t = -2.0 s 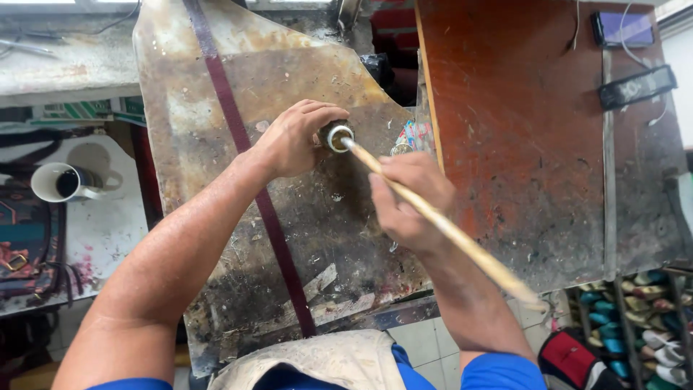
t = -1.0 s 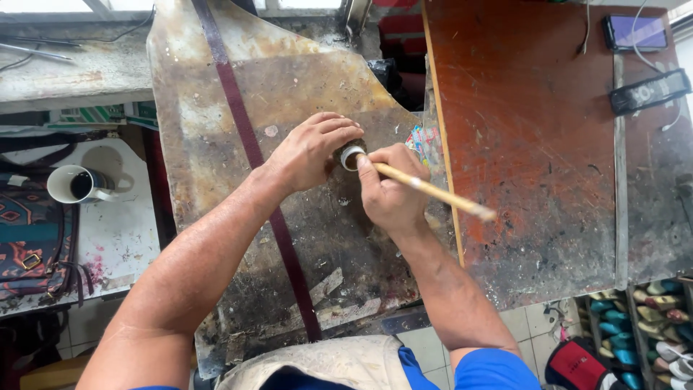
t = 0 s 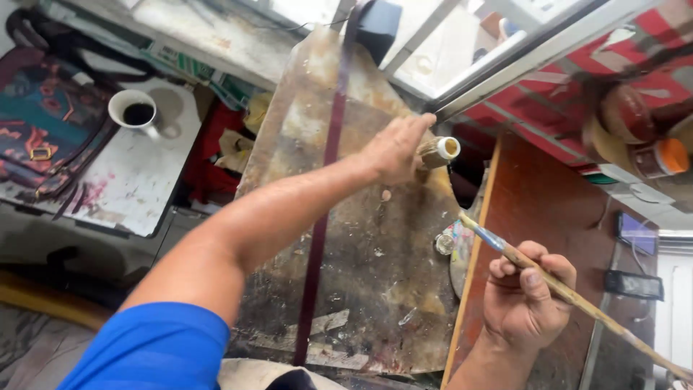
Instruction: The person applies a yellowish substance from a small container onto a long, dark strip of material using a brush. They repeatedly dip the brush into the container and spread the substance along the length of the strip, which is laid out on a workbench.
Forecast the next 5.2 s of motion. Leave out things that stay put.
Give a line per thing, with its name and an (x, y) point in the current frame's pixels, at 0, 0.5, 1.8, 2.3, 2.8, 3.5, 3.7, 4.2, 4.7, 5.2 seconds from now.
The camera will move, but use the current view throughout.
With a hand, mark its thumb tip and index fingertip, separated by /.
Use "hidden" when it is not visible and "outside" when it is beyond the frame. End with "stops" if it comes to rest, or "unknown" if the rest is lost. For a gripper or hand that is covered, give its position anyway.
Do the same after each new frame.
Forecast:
long wooden-handled brush: (563, 290) (447, 107) (441, 120) (442, 109) (454, 119) (429, 75) (416, 91) (430, 98) (416, 109) (408, 106)
left hand: (407, 157)/(430, 116) (323, 70)/(356, 41) (318, 72)/(351, 35) (321, 69)/(352, 35) (320, 69)/(353, 38) (321, 69)/(353, 37) (325, 68)/(351, 35) (323, 70)/(353, 38) (325, 72)/(352, 36) (320, 73)/(353, 43)
right hand: (527, 272)/(541, 261) (378, 98)/(378, 93) (365, 130)/(360, 133) (367, 115)/(365, 115) (367, 123)/(366, 123) (364, 71)/(367, 73) (361, 78)/(361, 79) (361, 88)/(364, 88) (360, 91)/(361, 91) (364, 127)/(362, 132)

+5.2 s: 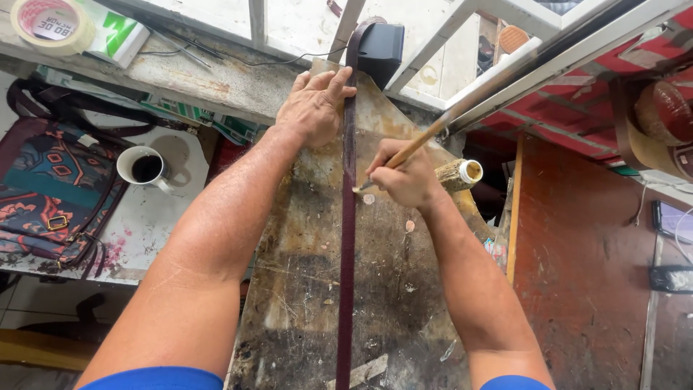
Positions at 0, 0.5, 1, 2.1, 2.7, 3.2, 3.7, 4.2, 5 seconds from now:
long wooden-handled brush: (422, 139) (466, 160) (433, 174) (438, 98) (447, 144) (502, 265) outside outside (511, 281)
small glue bottle with white neck: (458, 174) (458, 174) (458, 174) (458, 174) (458, 174) (458, 174) (458, 174) (453, 209) (462, 208)
left hand: (323, 111)/(354, 75) (323, 111)/(354, 74) (324, 108)/(354, 70) (329, 108)/(350, 72) (325, 115)/(345, 69) (327, 109)/(346, 59) (421, 154)/(427, 101) (441, 220)/(474, 200) (453, 219)/(484, 201)
right hand: (377, 165)/(376, 171) (378, 163)/(377, 166) (373, 156)/(374, 164) (370, 106)/(370, 107) (371, 143)/(371, 141) (402, 276)/(404, 274) (508, 362)/(500, 359) (546, 350)/(547, 350) (497, 247)/(495, 253)

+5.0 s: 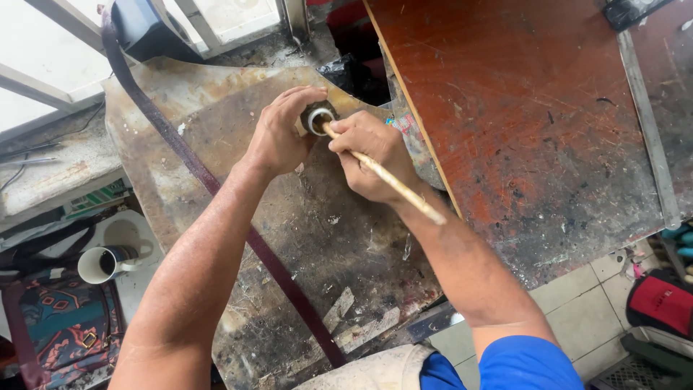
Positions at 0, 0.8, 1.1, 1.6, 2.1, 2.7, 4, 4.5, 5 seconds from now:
long wooden-handled brush: (370, 164) (391, 137) (361, 183) (380, 165) (394, 125) (481, 149) (241, 119) (264, 142) (257, 135)
small glue bottle with white neck: (316, 118) (322, 120) (324, 121) (320, 123) (319, 120) (293, 84) (292, 91) stops
left hand: (321, 132)/(324, 96) (320, 137)/(331, 99) (319, 133)/(331, 99) (317, 134)/(330, 100) (315, 133)/(327, 98) (306, 117)/(271, 51) (179, 161)/(151, 120) stops
right hand: (336, 142)/(331, 151) (347, 133)/(343, 142) (338, 151)/(337, 163) (337, 144)/(337, 152) (343, 126)/(340, 125) (500, 157)/(489, 143) (219, 201)/(212, 207) (230, 215)/(224, 221) (216, 204)/(209, 209)

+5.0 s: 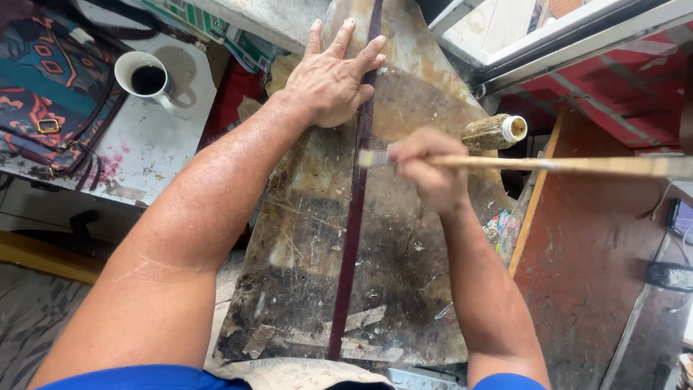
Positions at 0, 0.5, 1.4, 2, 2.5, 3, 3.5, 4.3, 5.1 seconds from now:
long wooden-handled brush: (520, 164) (531, 141) (449, 182) (477, 243) (499, 244) (429, 267) (501, 121) (587, 387) outside
small glue bottle with white neck: (494, 132) (494, 132) (494, 132) (494, 132) (494, 132) (494, 132) (494, 132) (494, 132) (480, 179)
left hand: (373, 87)/(385, 43) (375, 85)/(385, 36) (377, 85)/(385, 40) (379, 83)/(385, 42) (381, 87)/(386, 47) (384, 88)/(385, 46) (387, 81)/(381, 33) (404, 45)/outside (461, 177)/(502, 170)
right hand: (397, 162)/(396, 163) (399, 151)/(397, 152) (385, 140)/(386, 144) (388, 208)/(385, 215) (394, 206)/(394, 212) (381, 210)/(381, 216) (389, 129)/(397, 129) (475, 327)/(465, 319) (564, 351)/(557, 344)

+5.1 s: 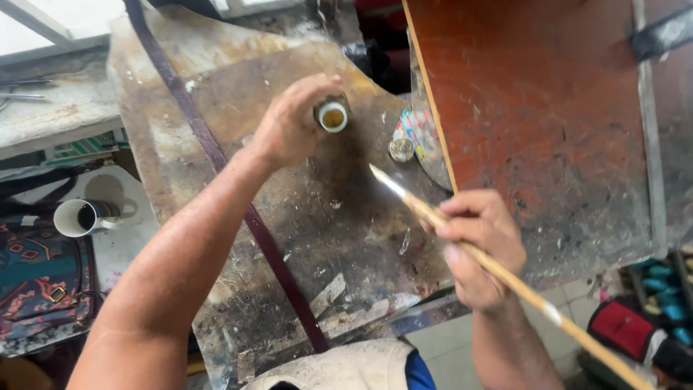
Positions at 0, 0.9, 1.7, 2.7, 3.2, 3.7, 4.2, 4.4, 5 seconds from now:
long wooden-handled brush: (507, 278) (392, 174) (383, 192) (458, 215) (349, 210) (333, 211) (272, 134) (277, 158) (274, 130)
small glue bottle with white neck: (330, 114) (342, 114) (343, 125) (309, 80) (303, 89) stops
left hand: (321, 122)/(340, 90) (324, 127)/(350, 93) (322, 133)/(356, 107) (317, 109)/(285, 41) (204, 176)/(199, 142) (214, 170)/(188, 130) stops
right hand: (449, 237)/(439, 234) (370, 144)/(358, 153) (364, 166)/(360, 172) (481, 203)/(471, 215) (289, 231)/(288, 226) (251, 242)/(251, 240) (232, 212)/(236, 199) (223, 217)/(223, 208) (236, 207)/(245, 192)

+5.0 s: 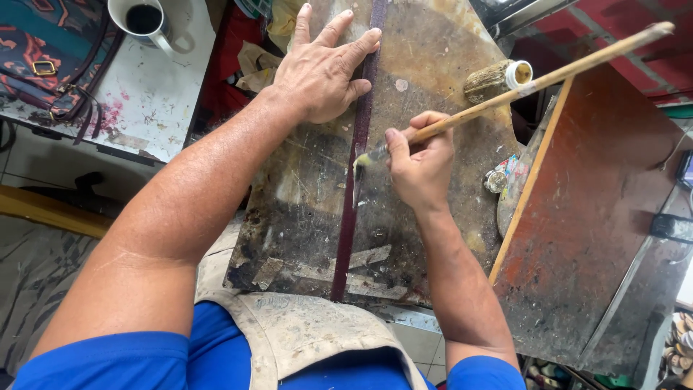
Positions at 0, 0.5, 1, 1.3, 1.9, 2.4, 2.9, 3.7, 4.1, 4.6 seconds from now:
long wooden-handled brush: (500, 100) (506, 155) (519, 130) (503, 167) (499, 190) (495, 185) (491, 157) (490, 192) (470, 187) (521, 108)
right hand: (391, 131)/(413, 126) (387, 160)/(404, 158) (395, 135)/(414, 132) (381, 174)/(398, 173) (389, 158)/(405, 161) (377, 164)/(393, 165) (380, 175)/(397, 175) (381, 163)/(395, 173) (389, 139)/(404, 150) (400, 113)/(419, 114)

